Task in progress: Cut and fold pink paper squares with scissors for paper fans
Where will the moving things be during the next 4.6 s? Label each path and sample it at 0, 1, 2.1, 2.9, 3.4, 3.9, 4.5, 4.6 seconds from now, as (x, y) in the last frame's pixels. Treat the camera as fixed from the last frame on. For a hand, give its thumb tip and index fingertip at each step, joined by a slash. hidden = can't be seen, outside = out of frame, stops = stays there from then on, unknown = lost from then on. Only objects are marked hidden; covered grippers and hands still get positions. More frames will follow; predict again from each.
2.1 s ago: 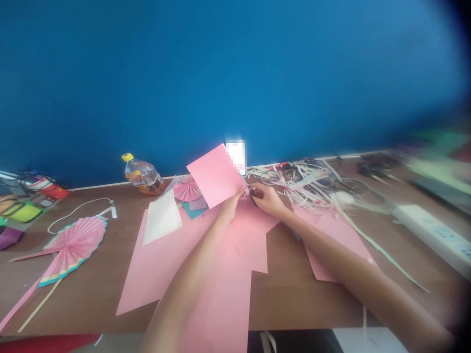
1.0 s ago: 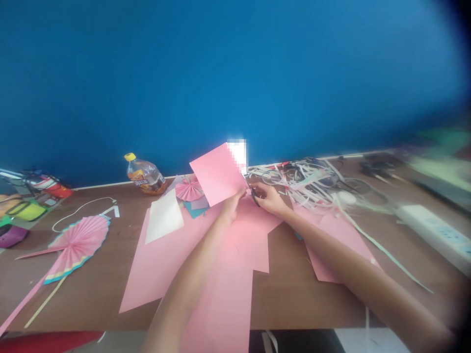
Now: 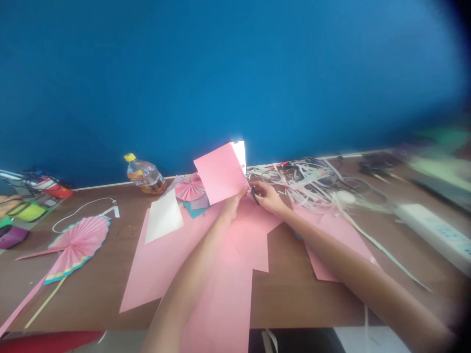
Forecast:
left hand: (246, 188)/(248, 187) (249, 189)/(247, 184) (246, 188)/(248, 186) (241, 185)/(242, 185) (241, 186)/(240, 186) (240, 185)/(238, 184) (237, 183)/(235, 182) unknown

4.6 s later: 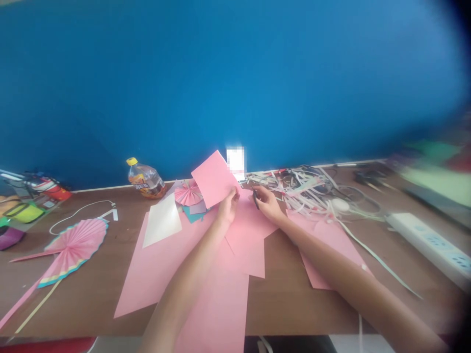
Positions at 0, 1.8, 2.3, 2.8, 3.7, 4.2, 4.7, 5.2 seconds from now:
right hand: (252, 197)/(251, 191) (249, 207)/(246, 202) (249, 204)/(246, 199) (249, 204)/(246, 201) (248, 204)/(247, 202) (248, 205)/(246, 204) (249, 204)/(247, 203) (248, 202)/(246, 198)

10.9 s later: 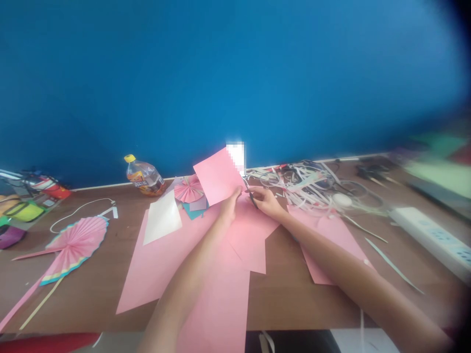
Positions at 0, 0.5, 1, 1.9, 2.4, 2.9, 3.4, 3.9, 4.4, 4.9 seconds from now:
pink paper square: (219, 176) (223, 175) (222, 179) (234, 202) (236, 215) (234, 216) (235, 216) stops
black-handled scissors: (251, 194) (254, 195) (258, 189) (266, 194) stops
left hand: (240, 188)/(238, 187) (240, 187)/(236, 183) (190, 175)/(207, 171) (214, 185)/(209, 180) (242, 194)/(244, 194) (241, 194)/(241, 196) (242, 193)/(244, 194) (243, 194)/(242, 195) (242, 195)/(241, 190) (243, 196)/(242, 190)
right hand: (248, 198)/(245, 194) (249, 196)/(247, 191) (256, 193)/(253, 191) (268, 201)/(260, 201) (273, 202)/(262, 200) (275, 201)/(264, 198) (279, 199)/(266, 198) (278, 199)/(265, 197) (276, 200)/(265, 199) (275, 202)/(263, 201)

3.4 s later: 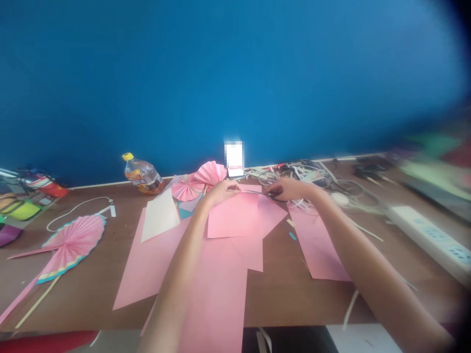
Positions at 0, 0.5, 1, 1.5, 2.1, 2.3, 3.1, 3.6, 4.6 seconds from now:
left hand: (240, 192)/(242, 193) (241, 193)/(240, 193) (240, 193)/(239, 189) (241, 194)/(240, 188) (240, 195)/(240, 189) (239, 194)/(240, 188) (240, 196)/(240, 194) (238, 195)/(242, 183) (233, 194)/(237, 183)

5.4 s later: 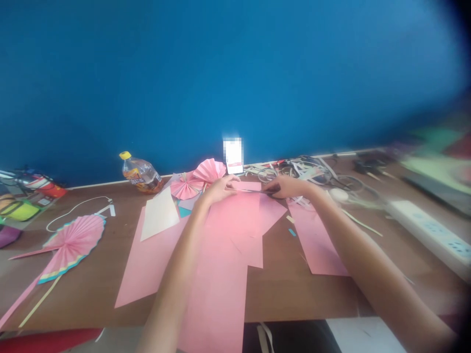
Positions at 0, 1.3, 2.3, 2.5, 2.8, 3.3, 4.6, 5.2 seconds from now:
pink paper square: (234, 212) (241, 212) (241, 214) (243, 215) (244, 220) (241, 226) (244, 194) (257, 183)
black-handled scissors: (267, 189) (266, 190) (277, 180) (272, 178) (258, 188) (258, 189) (264, 174) (268, 167)
left hand: (237, 193)/(241, 182) (241, 192)/(239, 194) (233, 198)/(233, 198) (234, 199)/(235, 198) (236, 202)/(239, 199) (236, 207)/(239, 204) (241, 183)/(243, 179) (267, 209)/(264, 223)
right hand: (274, 197)/(262, 195) (271, 195)/(261, 195) (279, 186)/(271, 183) (274, 185)/(267, 179) (263, 193)/(253, 184) (262, 197)/(251, 186) (258, 178)/(260, 172) (263, 171)/(267, 164)

